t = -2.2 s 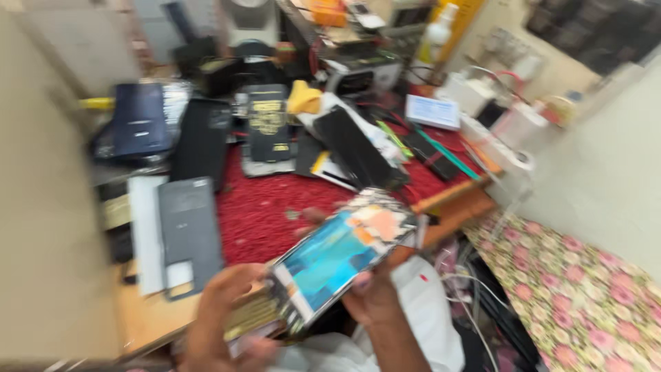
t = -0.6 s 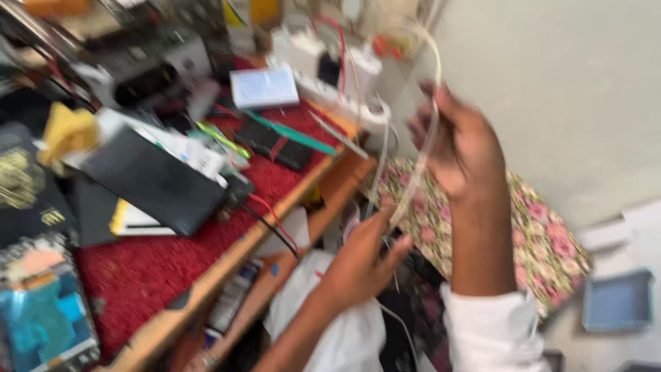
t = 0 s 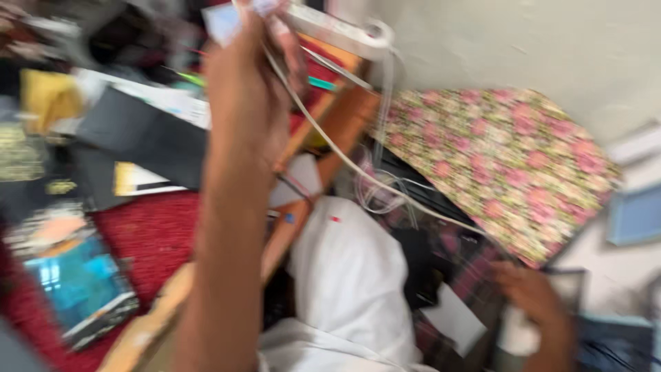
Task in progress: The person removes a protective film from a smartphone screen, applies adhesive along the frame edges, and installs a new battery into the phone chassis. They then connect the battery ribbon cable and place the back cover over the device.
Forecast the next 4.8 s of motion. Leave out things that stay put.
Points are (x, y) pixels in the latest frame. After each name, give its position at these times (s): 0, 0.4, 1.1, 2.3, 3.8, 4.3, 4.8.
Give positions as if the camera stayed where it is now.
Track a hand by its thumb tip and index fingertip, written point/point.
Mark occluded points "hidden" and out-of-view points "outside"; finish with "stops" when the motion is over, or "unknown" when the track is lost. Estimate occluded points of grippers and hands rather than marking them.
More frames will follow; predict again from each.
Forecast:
opened phone chassis: (72, 275) (72, 275) (72, 275) (72, 275) (72, 275) (88, 245) (70, 254)
black smartphone: (145, 136) (145, 136) (160, 133) (174, 162) hidden hidden hidden
white charging cable: (356, 170) (379, 207) (347, 218) (287, 185) (343, 87) stops
left hand: (255, 13)/(274, 44) (195, 173)/(195, 193) (152, 150)/(161, 141) (175, 194)/(189, 187) (83, 268)/(60, 305) (88, 252)/(55, 274) (32, 222)/(56, 221)
right hand: (489, 271)/(476, 255) (548, 165)/(553, 151) (297, 211)/(276, 209) (276, 204)/(276, 191) (374, 163)/(383, 146) (156, 289)/(132, 242) (127, 276)/(102, 207)

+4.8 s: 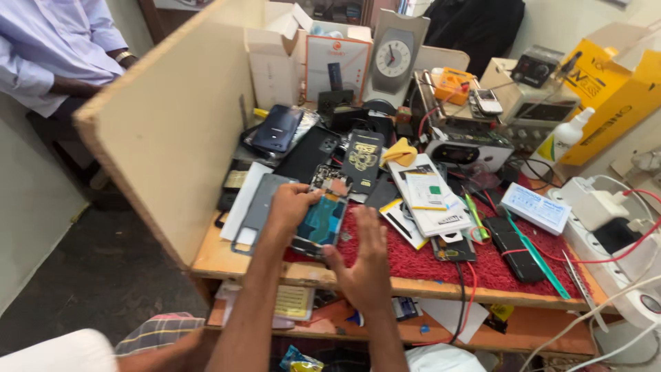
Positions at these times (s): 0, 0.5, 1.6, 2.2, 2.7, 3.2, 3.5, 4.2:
opened phone chassis: (322, 213) (348, 223) (315, 224) (328, 219) (326, 224) (317, 226) (315, 230) (323, 231)
white battery with red stamp: (403, 224) (403, 224) (401, 218) (339, 227) (318, 227) (308, 229) (305, 233) (308, 238)
left hand: (325, 187)/(328, 195) (345, 193)/(354, 197) (301, 215)/(311, 213) (312, 218)/(328, 215) (308, 220)/(324, 216) (303, 218)/(312, 208) (305, 218)/(312, 209) (319, 238)/(323, 231)
right hand: (321, 248)/(351, 210) (375, 203)/(366, 207) (410, 248)/(418, 240) (367, 228)/(365, 218) (341, 240)/(353, 223) (353, 246)/(339, 254) (342, 256)/(333, 256) (339, 216)/(336, 209)

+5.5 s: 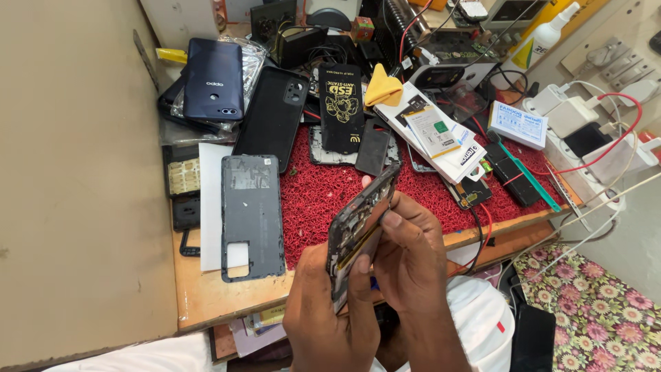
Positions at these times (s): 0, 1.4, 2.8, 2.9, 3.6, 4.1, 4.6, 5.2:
opened phone chassis: (359, 229) (329, 238) (350, 232) (348, 239) (338, 255) (337, 263) (343, 271) (376, 276)
white battery with red stamp: (356, 253) (337, 261) (362, 257) (361, 262) (354, 281) (352, 292) (355, 303) (380, 308)
left hand: (363, 258)/(347, 239) (315, 229)/(329, 229) (332, 230)/(343, 226) (330, 234)/(339, 229) (315, 255)/(322, 233) (309, 256)/(326, 236) (316, 261)/(329, 237) (360, 279)/(367, 264)
right hand: (393, 213)/(370, 188) (357, 222)/(341, 211) (389, 251)/(387, 221) (389, 259)/(387, 228) (384, 286)/(390, 248) (381, 304)/(389, 259) (379, 306)/(381, 264) (403, 272)/(402, 255)

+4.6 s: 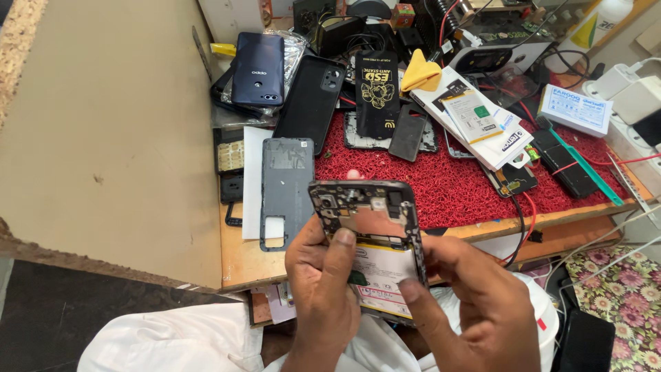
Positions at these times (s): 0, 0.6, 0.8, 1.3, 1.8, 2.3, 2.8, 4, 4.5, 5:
opened phone chassis: (372, 246) (404, 252) (398, 250) (392, 204) (385, 217) (370, 255) (366, 243) (360, 252) stops
white battery with red stamp: (382, 277) (407, 282) (403, 277) (397, 225) (390, 228) hidden hidden hidden hidden hidden
left hand: (346, 234)/(359, 213) (388, 253)/(396, 240) (379, 244)/(382, 230) (382, 203)/(377, 200) (370, 182)/(371, 182) (344, 216)/(353, 196) (363, 212)/(354, 187) (352, 221)/(342, 198) stops
right hand: (407, 283)/(411, 242) (432, 251)/(432, 234) (423, 240)/(418, 227) (407, 197)/(400, 188) (393, 241)/(399, 195) (394, 274)/(370, 240) (398, 239)/(397, 239) (387, 262)/(389, 257) stops

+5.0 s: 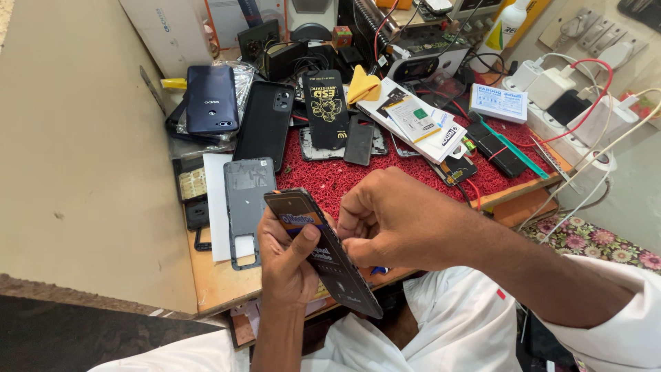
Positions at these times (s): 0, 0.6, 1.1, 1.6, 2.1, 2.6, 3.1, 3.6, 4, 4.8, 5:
right hand: (347, 258)/(356, 253) (348, 259)/(353, 255) (351, 260)/(353, 257) (351, 263)/(351, 261) (345, 264)/(348, 264) (348, 262)/(349, 262) (351, 261)/(360, 261) stops

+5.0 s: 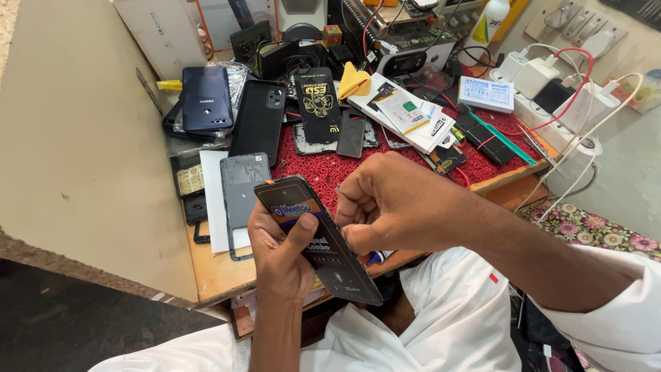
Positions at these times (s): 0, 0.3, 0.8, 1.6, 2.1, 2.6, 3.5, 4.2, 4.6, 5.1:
opened phone chassis: (318, 240) (320, 239) (320, 238) (325, 218) (485, 127) (354, 184) (349, 187) (349, 193) stops
white flat packaging box: (403, 115) (403, 115) (403, 115) (403, 115) (403, 115) (403, 115) (403, 115) (402, 106) (424, 111) (424, 111)
white battery with green sticker: (402, 111) (402, 111) (402, 111) (402, 111) (402, 111) (402, 111) (402, 111) (414, 97) (418, 101) (418, 101)
small dark gray slab: (350, 135) (350, 135) (350, 135) (350, 135) (350, 135) (350, 135) (350, 135) (350, 135) (349, 139) (381, 152)
left hand: (311, 216)/(296, 196) (313, 215)/(296, 195) (314, 213)/(299, 192) (304, 183)/(307, 177) (300, 216)/(319, 214) (319, 210)/(319, 218) (351, 221)/(361, 214) (326, 222)/(323, 219) (340, 238)/(333, 230) (341, 239)/(336, 231)
right hand: (348, 242)/(353, 242) (346, 242)/(354, 241) (346, 240)/(353, 238) (358, 254)/(350, 242) (480, 142)/(474, 139) (392, 198)/(382, 181) (382, 216)/(369, 181) (424, 152)/(409, 117) (381, 156)/(341, 141) (338, 142)/(332, 118)

